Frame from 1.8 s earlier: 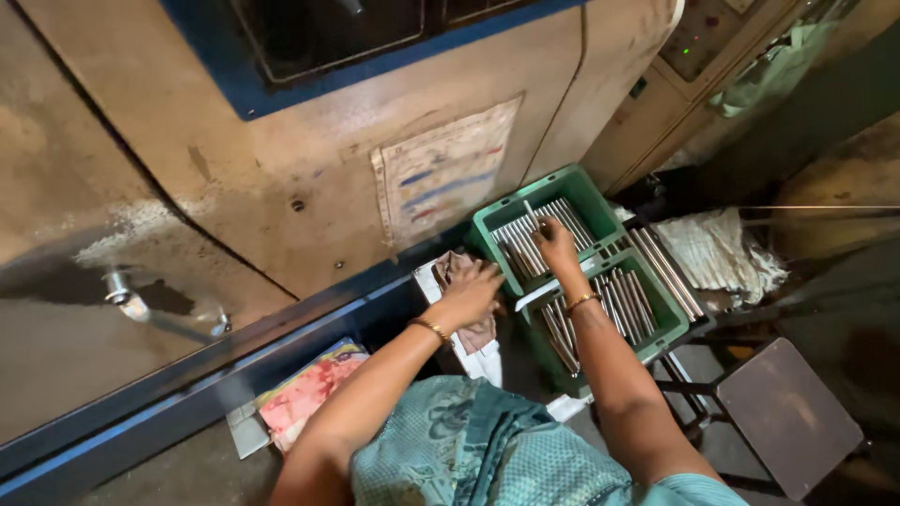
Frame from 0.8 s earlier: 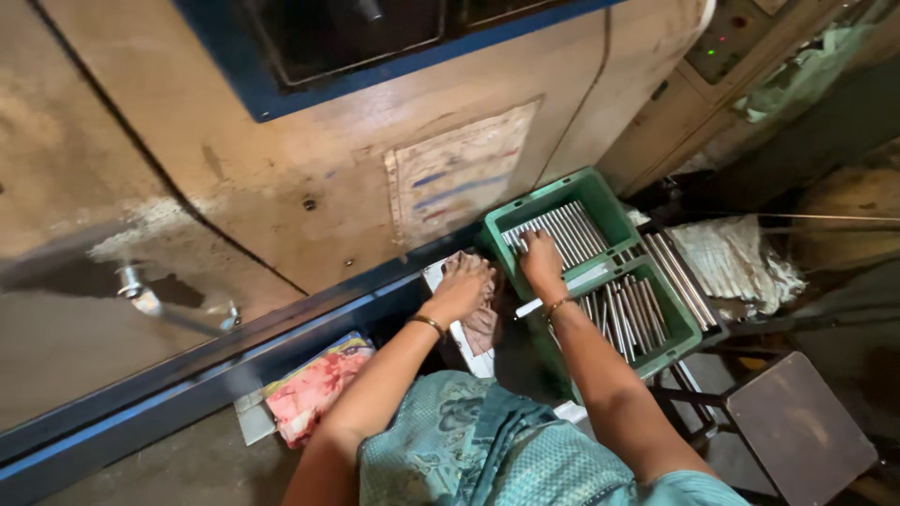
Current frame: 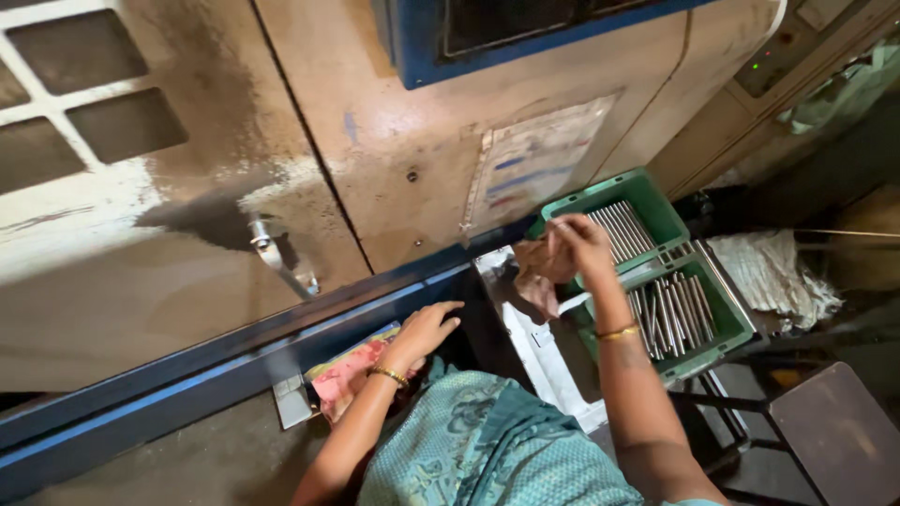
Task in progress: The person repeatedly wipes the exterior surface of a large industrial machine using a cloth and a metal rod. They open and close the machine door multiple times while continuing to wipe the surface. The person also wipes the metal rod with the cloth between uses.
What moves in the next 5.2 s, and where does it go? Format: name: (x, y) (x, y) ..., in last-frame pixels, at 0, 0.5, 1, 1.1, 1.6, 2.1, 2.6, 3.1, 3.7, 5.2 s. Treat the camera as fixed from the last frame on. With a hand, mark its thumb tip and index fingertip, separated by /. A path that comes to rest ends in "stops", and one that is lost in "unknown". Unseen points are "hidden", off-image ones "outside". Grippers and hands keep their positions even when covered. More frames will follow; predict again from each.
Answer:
pinkish-brown cloth: (541, 273) (483, 266) (364, 363) (357, 369) (369, 309) (329, 336) (307, 381) (353, 365) (350, 316) (415, 331)
left hand: (458, 321)/(459, 303) (394, 323)/(397, 306) (326, 331)/(360, 307) (321, 338)/(352, 311) (343, 319)/(362, 291) (323, 326)/(341, 306) (310, 315)/(302, 296) (362, 326)/(357, 329) (345, 304)/(354, 293) (391, 288)/(429, 283)
right hand: (557, 225)/(553, 223) (478, 202)/(469, 196) (362, 284)/(344, 264) (374, 281)/(369, 250) (333, 348)/(334, 336) (319, 362)/(328, 356) (343, 359)/(299, 306) (363, 333)/(334, 266) (346, 397)/(365, 294) (433, 298)/(422, 269)

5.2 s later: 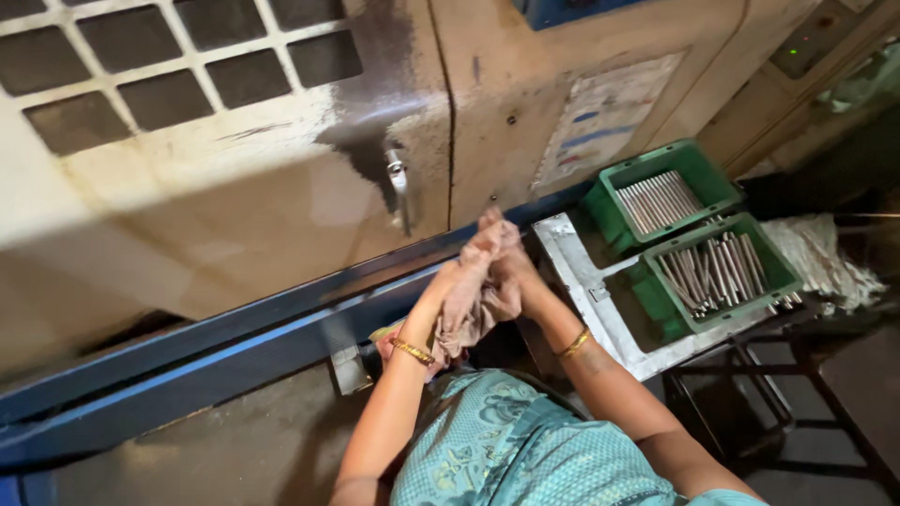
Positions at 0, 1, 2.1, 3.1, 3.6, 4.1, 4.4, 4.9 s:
pinkish-brown cloth: (474, 291) (579, 261) (566, 243) (488, 208) (585, 254) (568, 265) (563, 249) (581, 231)
steel rod: hidden hidden hidden (602, 228) (573, 205) (668, 196) (726, 193) (624, 212)
left hand: (453, 250)/(485, 248) (576, 238)/(579, 247) (556, 221)/(574, 224) (473, 186)/(485, 177) (591, 211)/(587, 209) (578, 232)/(566, 226) (564, 224)/(543, 222) (602, 230)/(599, 204)
right hand: (491, 259)/(479, 235) (613, 278)/(599, 262) (709, 270)/(702, 282) (625, 247)/(616, 270) (618, 230)/(610, 214) (700, 193)/(687, 188) (768, 181)/(761, 174) (652, 197)/(649, 184)

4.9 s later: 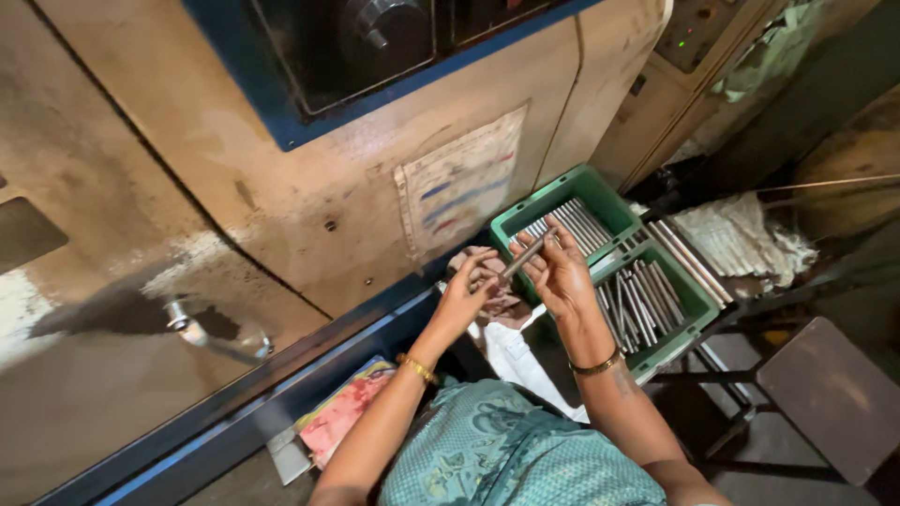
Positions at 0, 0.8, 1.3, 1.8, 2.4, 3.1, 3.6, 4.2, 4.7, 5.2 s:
steel rod: (523, 257) (389, 324) (318, 414) (248, 467) (265, 379) (241, 172) (257, 128) stops
left hand: (500, 283)/(496, 252) (366, 372)/(374, 355) (290, 450)/(290, 429) (237, 496)/(243, 479) (235, 443)/(246, 436) (135, 238)/(131, 238) (149, 162)/outside (161, 161)/outside (152, 158)/outside (154, 157)/outside
right hand: (549, 236)/(546, 219) (399, 315)/(404, 268) (339, 405)/(327, 382) (277, 445)/(250, 417) (256, 338)/(251, 394) (212, 177)/(194, 127) (238, 129)/(229, 96) (226, 129)/(218, 107) stops

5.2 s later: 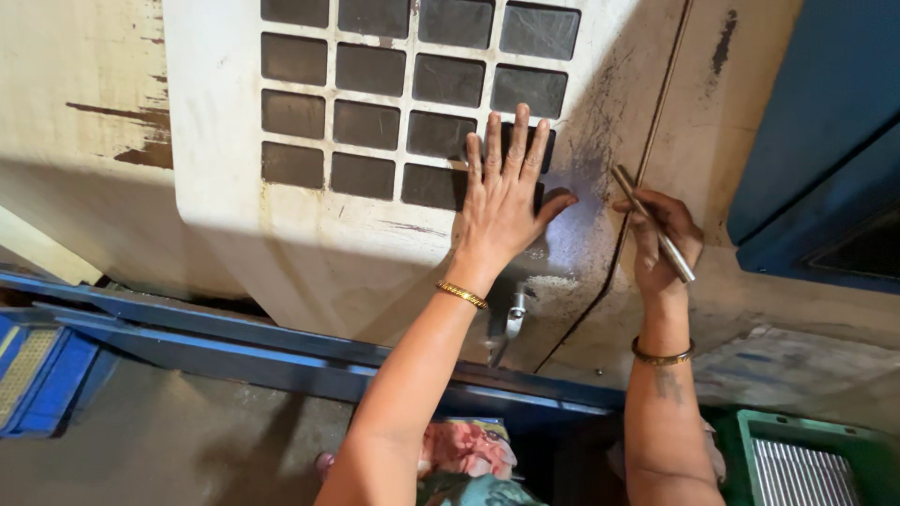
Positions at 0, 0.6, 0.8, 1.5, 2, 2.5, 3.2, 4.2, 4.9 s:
steel rod: (652, 224) (640, 224) (622, 218) (585, 212) (566, 215) (587, 215) (644, 259) (659, 265) (559, 335)
left hand: (576, 202)/(541, 120) (571, 208)/(555, 132) (562, 216)/(567, 158) (534, 200)/(554, 173) (534, 196)/(545, 176) (537, 194)/(542, 174) (547, 286)/(547, 245) (516, 308)/(555, 273) (521, 374)/(520, 333)
right hand: (636, 209)/(640, 194) (619, 217)/(638, 197) (599, 218)/(610, 203) (611, 232)/(629, 218) (568, 237)/(593, 221) (572, 189)/(552, 182) (609, 239)/(637, 209) (647, 248)/(639, 225) (559, 305)/(535, 326)

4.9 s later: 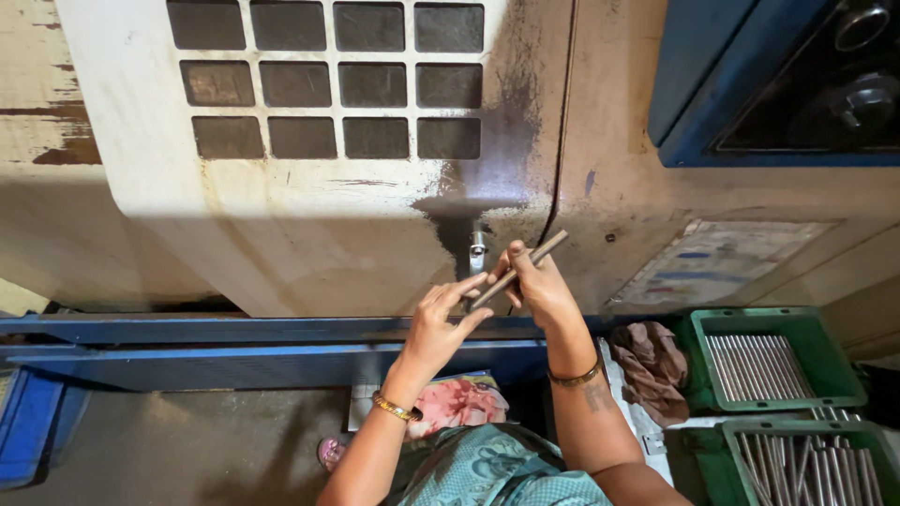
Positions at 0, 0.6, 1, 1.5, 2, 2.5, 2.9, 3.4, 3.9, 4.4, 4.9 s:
steel rod: (517, 270) (490, 265) (476, 280) (462, 291) (498, 268) (470, 297) (460, 291) (502, 294) (582, 192) (586, 151) (569, 168)
left hand: (488, 312)/(481, 274) (439, 313)/(459, 287) (456, 299)/(471, 284) (460, 300)/(470, 296) (453, 317)/(455, 300) (483, 322)/(478, 285) (463, 325)/(463, 306) (469, 348)/(478, 344) (494, 276)/(480, 273) (512, 197)/(511, 155) (513, 199)/(510, 155)
right hand: (513, 242)/(496, 268) (521, 242)/(515, 225) (482, 281)/(485, 266) (478, 290)/(482, 266) (534, 242)/(540, 217) (460, 269)/(434, 271) (469, 265)/(449, 260) (523, 257)/(488, 294) (578, 187)/(558, 185) (554, 156)/(580, 115) (541, 176)/(559, 141)

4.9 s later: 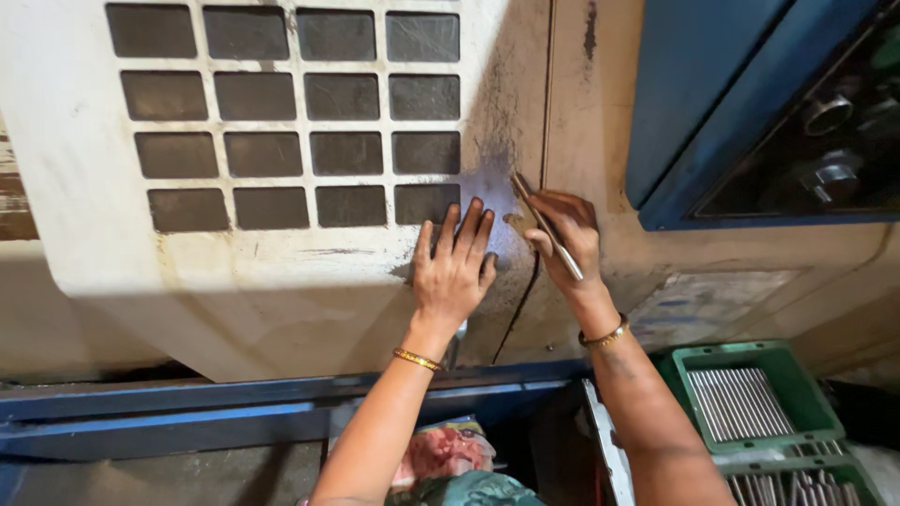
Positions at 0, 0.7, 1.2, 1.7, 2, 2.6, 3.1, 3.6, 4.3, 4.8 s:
steel rod: (547, 226) (547, 219) (544, 218) (541, 216) (544, 216) (558, 220) (565, 223) (553, 223) (544, 299) (521, 313)
sliding machine door with grid window: (281, 197) (281, 197) (281, 197) (281, 197) (281, 197) (282, 193) (286, 193) (279, 198) (286, 218) (286, 218)
left hand: (491, 253)/(487, 211) (466, 305)/(473, 260) (457, 304)/(479, 264) (456, 303)/(480, 262) (454, 308)/(481, 263) (454, 310)/(480, 272) (441, 311)/(465, 274) (438, 311)/(464, 272) (496, 333)/(500, 309) (469, 337)/(479, 328)
right hand: (519, 234)/(536, 199) (519, 224)/(536, 193) (516, 222)/(533, 191) (514, 220)/(530, 192) (518, 219)/(533, 192) (530, 221)/(546, 193) (539, 223)/(551, 198) (523, 226)/(543, 200) (567, 276)/(523, 282) (535, 288)/(498, 297)

